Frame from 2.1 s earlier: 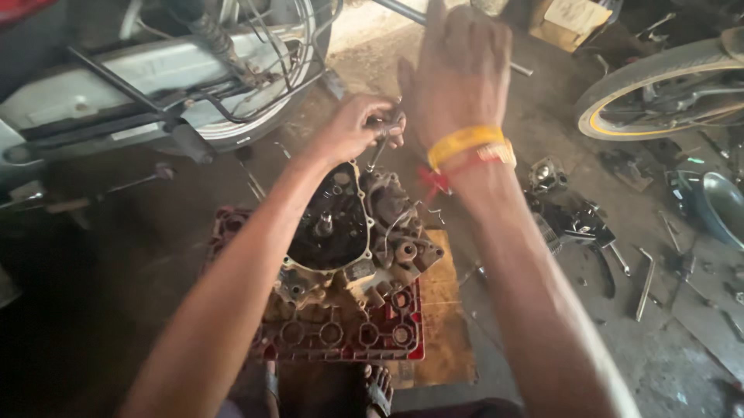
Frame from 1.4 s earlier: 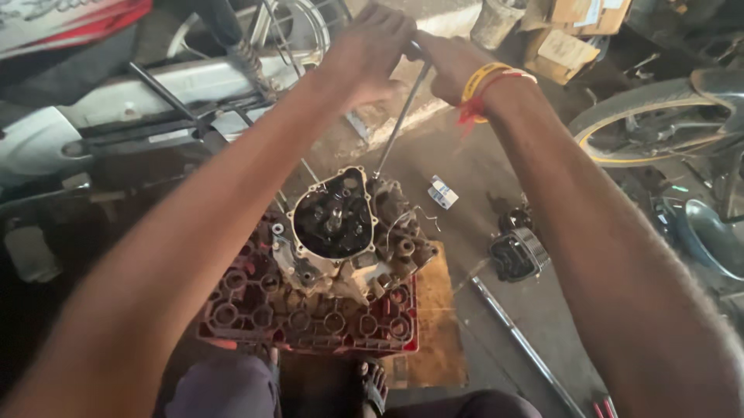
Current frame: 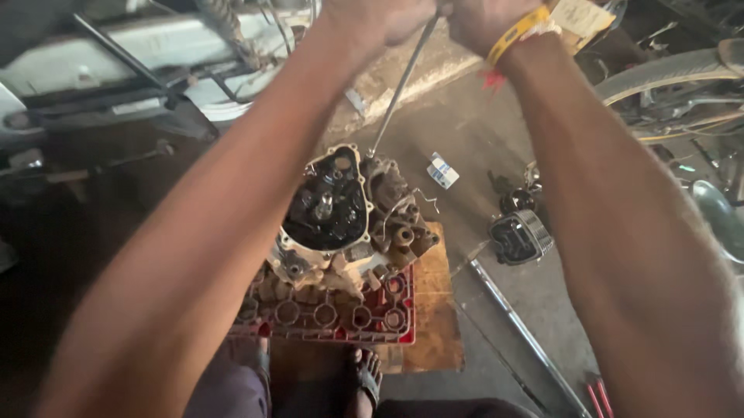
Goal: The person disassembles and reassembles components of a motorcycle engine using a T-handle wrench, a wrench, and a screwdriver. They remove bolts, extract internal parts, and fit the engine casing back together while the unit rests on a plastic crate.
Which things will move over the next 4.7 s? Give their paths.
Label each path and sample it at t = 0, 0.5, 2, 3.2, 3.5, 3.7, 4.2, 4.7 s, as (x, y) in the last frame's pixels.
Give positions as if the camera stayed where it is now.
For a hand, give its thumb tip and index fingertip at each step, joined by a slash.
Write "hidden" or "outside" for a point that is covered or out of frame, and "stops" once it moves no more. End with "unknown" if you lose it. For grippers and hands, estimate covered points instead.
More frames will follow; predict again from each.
metal T-handle socket wrench: (409, 67) (414, 92) (400, 83) (403, 78) (428, 88) (420, 79) stops
right hand: (458, 9)/(456, 12) (448, 28)/(468, 6) (412, 75)/(419, 58) (413, 67)/(420, 47) (426, 51)/(422, 37) (412, 68)/(428, 41) (422, 55)/(425, 42) (427, 55)/(429, 39)

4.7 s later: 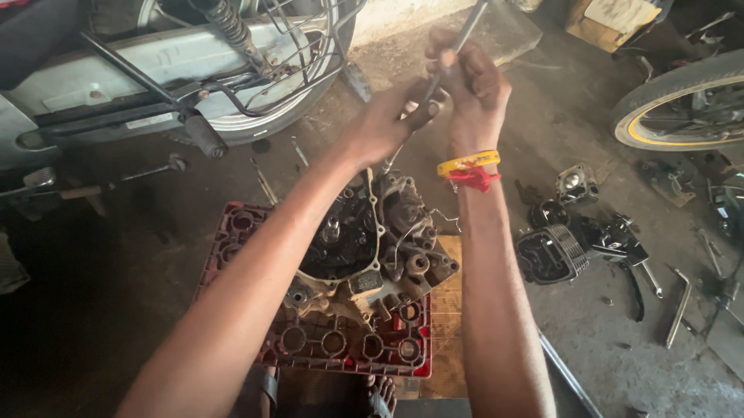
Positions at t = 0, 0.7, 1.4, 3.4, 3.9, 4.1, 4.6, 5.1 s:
metal T-handle socket wrench: (437, 79) (435, 93) (446, 101) (294, 124) (306, 130) (318, 125) (282, 165) (319, 135)
left hand: (440, 110)/(446, 97) (425, 117)/(424, 109) (406, 100)/(407, 98) (292, 189)/(296, 189) unknown
right hand: (440, 56)/(441, 38) (429, 61)/(455, 46) (439, 59)/(457, 36) (279, 64)/(280, 41) (343, 75)/(349, 71) (369, 59)/(369, 55) (327, 123)/(309, 73) (360, 70)/(321, 61)

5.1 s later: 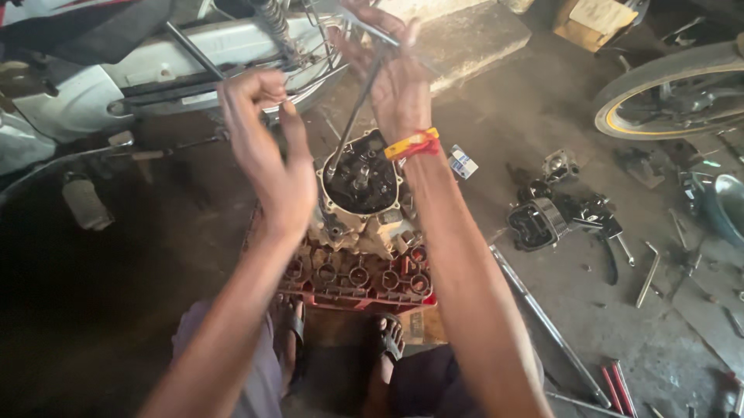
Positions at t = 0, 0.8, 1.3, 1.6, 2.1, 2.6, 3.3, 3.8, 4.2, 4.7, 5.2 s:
metal T-handle socket wrench: (365, 91) (350, 104) (341, 100) (330, 101) (337, 101) (360, 110) (378, 106) (445, 132) (430, 128) (418, 120) (425, 119)
left hand: (321, 109)/(311, 83) (349, 144)/(357, 90) (346, 124)/(349, 89) (350, 126)/(332, 110) (350, 134)/(333, 111) (352, 139)/(352, 105) (355, 139)/(363, 117) (413, 172)/(417, 174) (414, 164)/(416, 171) (413, 91)/(428, 53) (440, 56)/(434, 54)
right hand: (400, 39)/(371, 33) (357, 91)/(358, 78) (346, 87)/(338, 62) (345, 87)/(339, 68) (332, 89)/(335, 60) (346, 85)/(343, 55) (387, 105)/(409, 34) (486, 102)/(497, 57) (448, 100)/(453, 64) (451, 95)/(454, 105) (469, 65)/(468, 51)

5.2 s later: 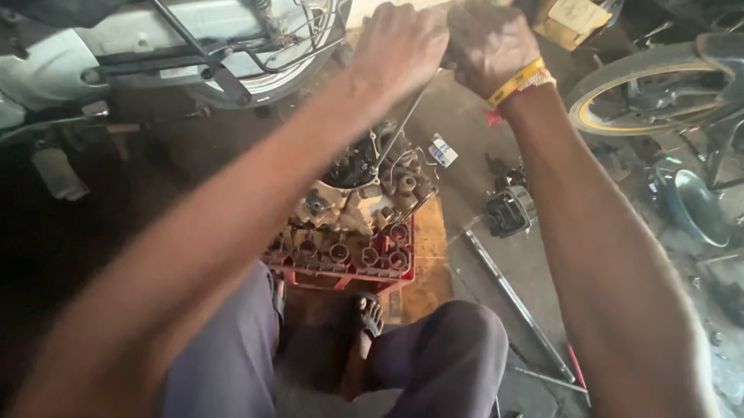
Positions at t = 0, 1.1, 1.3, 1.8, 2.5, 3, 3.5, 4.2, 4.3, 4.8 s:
metal T-handle socket wrench: (416, 102) (404, 99) (411, 100) (402, 99) (401, 103) (415, 110) (413, 96) (415, 95) (420, 93) (412, 101)
left hand: (432, 40)/(427, 38) (373, 106)/(383, 87) (404, 123)/(410, 109) (404, 129)/(394, 123) (398, 138)/(402, 116) (407, 136)/(407, 120) (399, 138)/(401, 120) (399, 141)/(383, 134) (402, 137)/(381, 126) (385, 146)/(395, 126)
right hand: (460, 51)/(459, 37) (389, 62)/(414, 55) (438, 34)/(433, 36) (411, 91)/(418, 78) (403, 97)/(403, 88) (423, 89)/(428, 70) (420, 86)/(422, 66) (414, 86)/(422, 66) (410, 90)/(419, 67) (403, 93)/(407, 68)

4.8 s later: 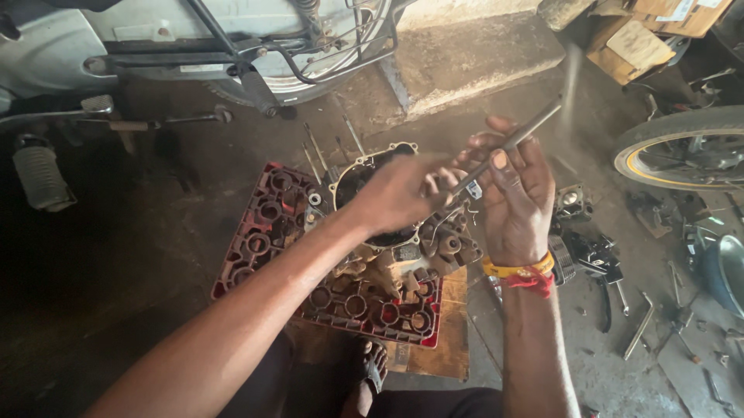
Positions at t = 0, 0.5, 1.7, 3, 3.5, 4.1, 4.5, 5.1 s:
metal T-handle socket wrench: (493, 158) (485, 164) (400, 87) (474, 98) (495, 106) (476, 94) (464, 98) (478, 89)
left hand: (445, 198)/(459, 176) (471, 219)/(454, 176) (400, 134)/(412, 120) (433, 156)/(457, 139) (468, 88)/(479, 48) (509, 28)/(505, 28) (510, 30)/(507, 23) (487, 63)/outside
right hand: (495, 158)/(498, 120) (491, 167)/(495, 129) (565, 158)/(552, 147) (525, 84)/(539, 60) (565, 104)/(534, 58) (535, 47)/(538, 49) (523, 43)/(529, 29) (540, 67)/(507, 32)

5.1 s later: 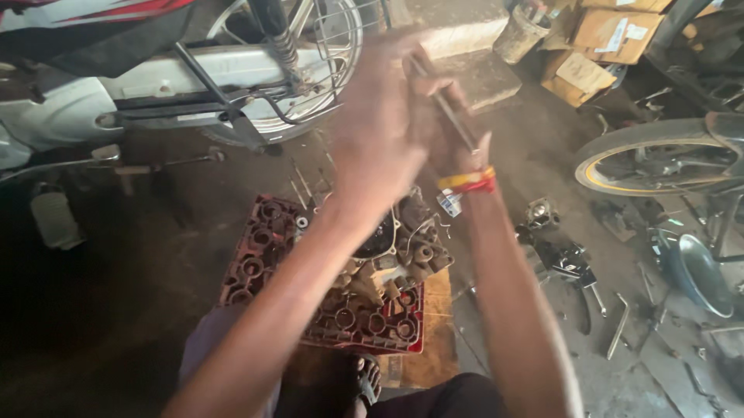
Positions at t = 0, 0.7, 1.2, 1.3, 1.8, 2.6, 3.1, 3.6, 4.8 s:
metal T-handle socket wrench: (416, 122) (422, 138) (436, 132) (438, 134) (438, 138) (431, 140) (418, 139) (424, 140) (426, 135)
left hand: (415, 103)/(401, 48) (416, 159)/(426, 143) (425, 154)/(424, 134) (427, 158)/(425, 136) (428, 157)/(430, 147) (437, 163)/(440, 134) (425, 154)/(430, 131) (418, 161)/(429, 131) (410, 159)/(414, 159)
right hand: (458, 103)/(432, 79) (437, 102)/(425, 103) (433, 122)/(442, 94) (431, 117)/(441, 93) (448, 109)/(460, 91) (458, 110)/(442, 104) (426, 139)/(453, 111) (436, 119)/(447, 100) (516, 82)/(471, 74)

